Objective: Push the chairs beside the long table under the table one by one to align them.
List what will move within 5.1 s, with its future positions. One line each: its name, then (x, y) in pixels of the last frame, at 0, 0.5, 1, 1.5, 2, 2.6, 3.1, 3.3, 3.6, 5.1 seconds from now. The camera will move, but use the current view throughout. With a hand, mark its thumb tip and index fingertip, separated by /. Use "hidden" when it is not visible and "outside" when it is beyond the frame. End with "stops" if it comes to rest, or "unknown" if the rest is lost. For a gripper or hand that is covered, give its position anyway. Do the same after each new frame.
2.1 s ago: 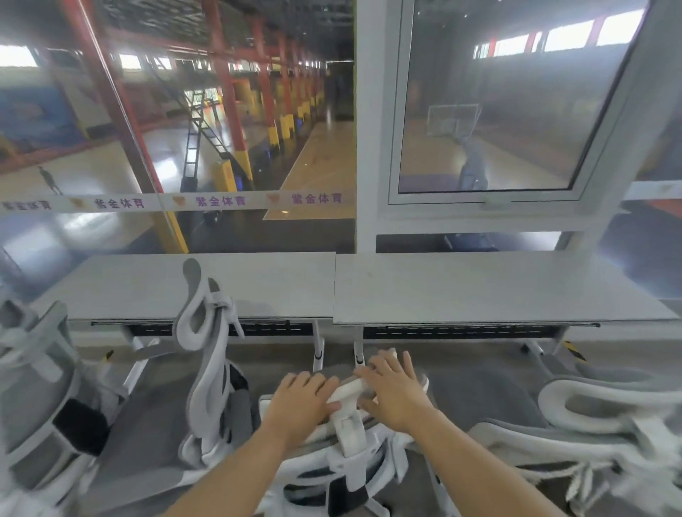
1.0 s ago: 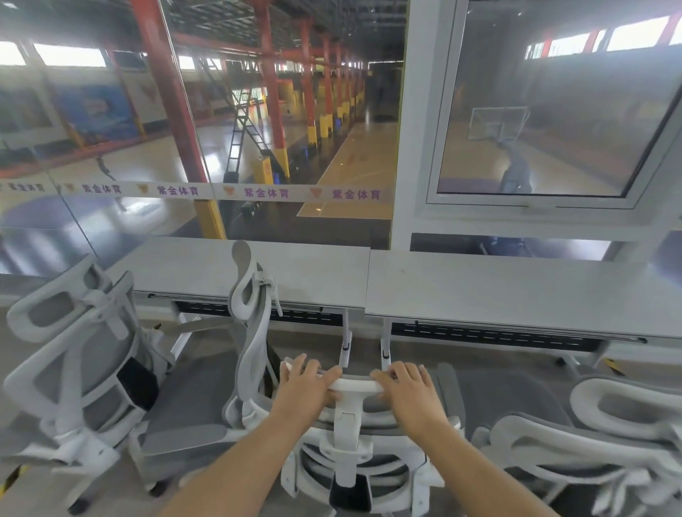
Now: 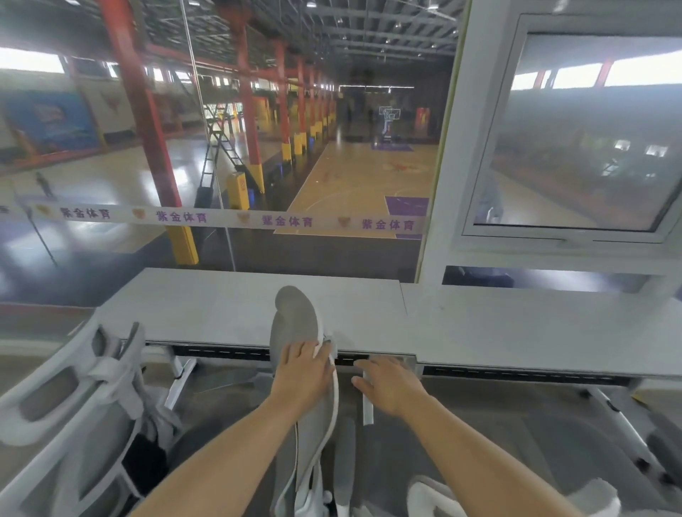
white and gray office chair: (80, 437) (80, 437) (80, 437) (80, 437) (80, 437) (80, 437) (119, 430) (127, 437) (113, 446) outside
white and gray office chair: (298, 437) (304, 436) (286, 469) (246, 501) (225, 498) (225, 497) (243, 499) stops
left hand: (329, 362)/(328, 344) (303, 346)/(300, 322) (267, 404)/(277, 372) (157, 470)/(198, 425) (121, 467)/(135, 436) (127, 461)/(149, 436) (74, 333)/(76, 309) (85, 341)/(71, 309) (54, 360)/(52, 321) outside
right hand: (355, 376)/(357, 362) (346, 355)/(349, 353) (291, 393)/(302, 387) (250, 437)/(256, 404) (191, 482)/(178, 442) (192, 424)/(199, 426) (103, 356)/(114, 355) (104, 370)/(116, 374) (74, 381)/(87, 386) outside

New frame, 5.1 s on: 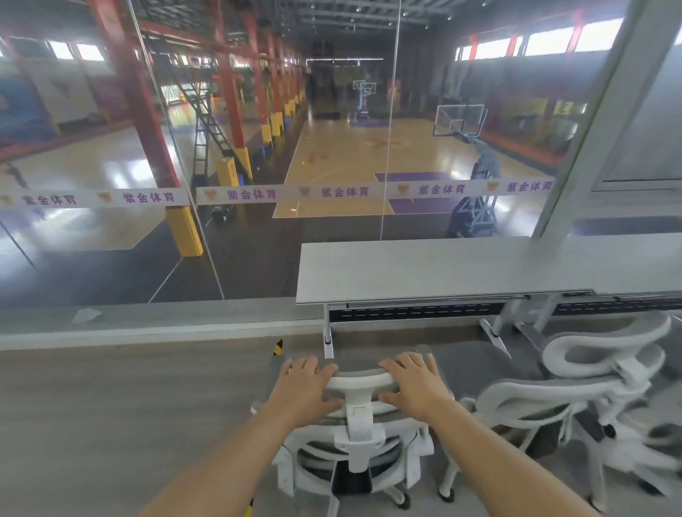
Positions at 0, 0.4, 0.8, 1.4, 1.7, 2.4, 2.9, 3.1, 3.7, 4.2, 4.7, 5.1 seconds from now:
white and gray office chair: (357, 432) (350, 426) (334, 410) (329, 388) stops
white and gray office chair: (543, 405) (543, 405) (543, 405) (543, 405) (543, 405) (543, 405) (543, 405) (543, 405) (535, 401) (515, 388) (503, 385) (509, 381)
left hand: (342, 402)/(333, 369) (332, 393)/(320, 369) (319, 360)/(309, 346) (315, 342)/(306, 330) (311, 343)/(305, 331) (316, 345)/(307, 327) (437, 336)/(418, 316) (512, 334)/(488, 313) (626, 350)/(595, 334) (563, 332)/(544, 322) (546, 325)/(532, 315) (553, 320)/(534, 311)
right hand: (379, 392)/(380, 360) (365, 394)/(368, 358) (342, 356)/(352, 345) (337, 335)/(347, 329) (336, 336)/(345, 330) (337, 340)/(344, 325) (472, 321)/(475, 307) (542, 323)/(539, 307) (642, 359)/(620, 326) (584, 325)/(570, 316) (575, 326)/(564, 310) (578, 323)/(575, 311)

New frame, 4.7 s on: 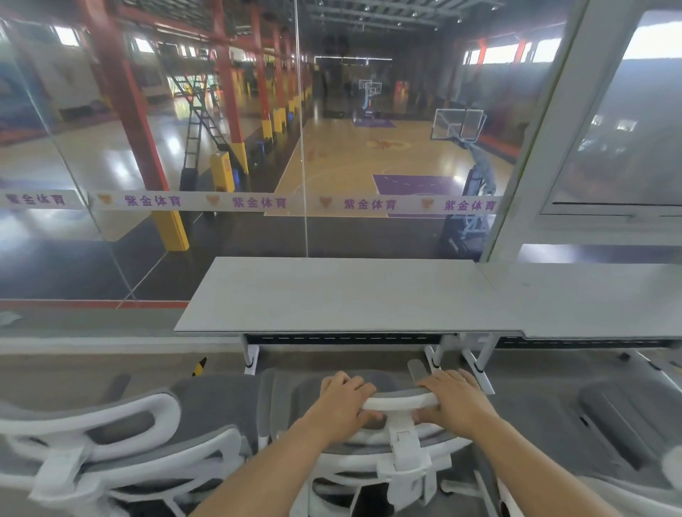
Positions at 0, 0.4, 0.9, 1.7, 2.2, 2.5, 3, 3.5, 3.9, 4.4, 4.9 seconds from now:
white and gray office chair: (117, 458) (117, 458) (117, 458) (117, 458) (117, 458) (117, 458) (117, 458) (117, 458) (117, 476) (115, 466) (97, 460)
white and gray office chair: (378, 453) (387, 448) (385, 452) (386, 463) (389, 465) (390, 466) (389, 464) (392, 448) stops
left hand: (375, 409)/(370, 389) (385, 402)/(376, 382) (389, 409)/(381, 387) (390, 423)/(380, 398) (392, 427)/(382, 400) (391, 427)/(383, 401) (389, 430)/(381, 391) (175, 401)/(178, 366) (11, 436)/(43, 405) (38, 432)/(50, 407) (35, 397)/(49, 401)
right hand: (411, 413)/(415, 384) (422, 407)/(429, 386) (426, 414)/(435, 394) (425, 424)/(432, 403) (426, 428)/(433, 404) (428, 428)/(434, 405) (417, 431)/(416, 385) (192, 420)/(215, 378) (93, 425)/(115, 393) (107, 409)/(126, 387) (112, 403)/(128, 382)

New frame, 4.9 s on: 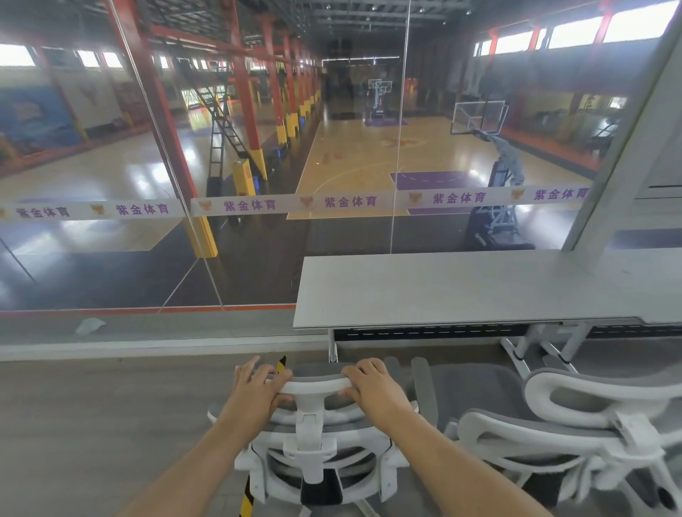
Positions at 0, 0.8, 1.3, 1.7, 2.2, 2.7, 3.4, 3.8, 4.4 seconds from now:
white and gray office chair: (317, 442) (319, 451) (321, 452) (324, 455) outside stops
left hand: (291, 381)/(281, 387) (299, 404)/(286, 399) (294, 404)/(294, 383) (323, 392)/(315, 364) (625, 358)/(605, 372) outside outside outside outside
right hand: (343, 387)/(343, 368) (354, 399)/(350, 377) (352, 395)/(351, 375) (369, 389)/(368, 363) outside outside outside outside outside

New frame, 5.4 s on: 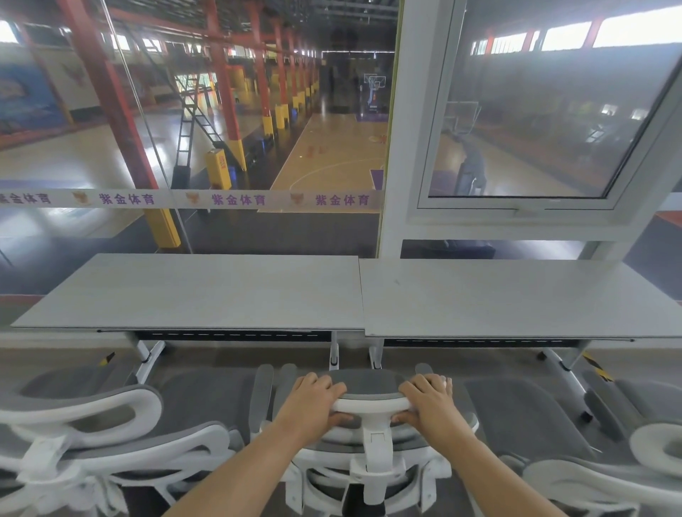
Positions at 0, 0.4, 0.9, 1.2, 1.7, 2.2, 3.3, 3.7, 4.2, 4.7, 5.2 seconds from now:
white and gray office chair: (368, 453) (370, 454) (370, 453) (369, 452) (356, 443) stops
white and gray office chair: (591, 474) (591, 474) (591, 474) (591, 474) (591, 474) (591, 474) (638, 458) (625, 445) stops
left hand: (354, 418)/(339, 395) (355, 418)/(341, 396) (355, 415)/(342, 392) (355, 414)/(343, 386) (429, 386)/(414, 370) (618, 434)/(612, 425) outside/(671, 404) (681, 409)/(651, 389) (680, 408)/(656, 390) (673, 407)/(649, 385) outside/(652, 383)
right hand: (390, 414)/(398, 393) (393, 414)/(401, 393) (392, 411)/(398, 389) (393, 409)/(398, 387) (490, 377)/(485, 369) outside outside outside outside stops

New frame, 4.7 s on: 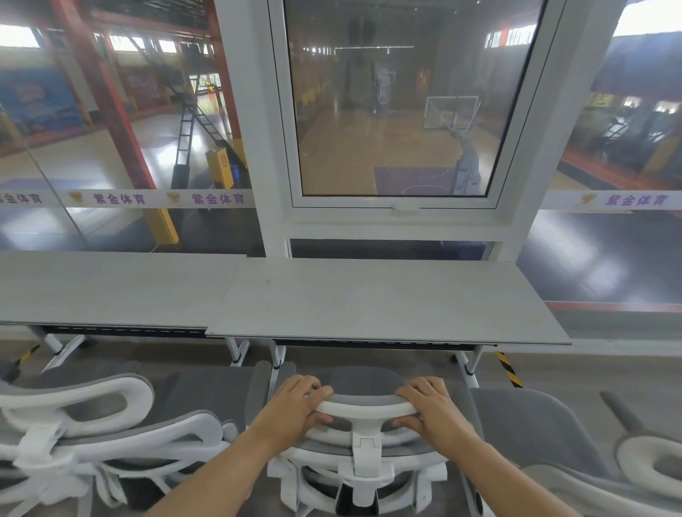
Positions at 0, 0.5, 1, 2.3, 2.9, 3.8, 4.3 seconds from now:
white and gray office chair: (586, 474) (586, 474) (586, 474) outside outside (653, 455) (656, 456)
left hand: (329, 414)/(329, 391) (333, 417)/(331, 389) (395, 405)/(385, 381) outside outside (675, 419)/(644, 395) outside/(655, 399)
right hand: (392, 418)/(394, 393) (392, 420)/(395, 391) (444, 398)/(440, 366) outside outside outside outside

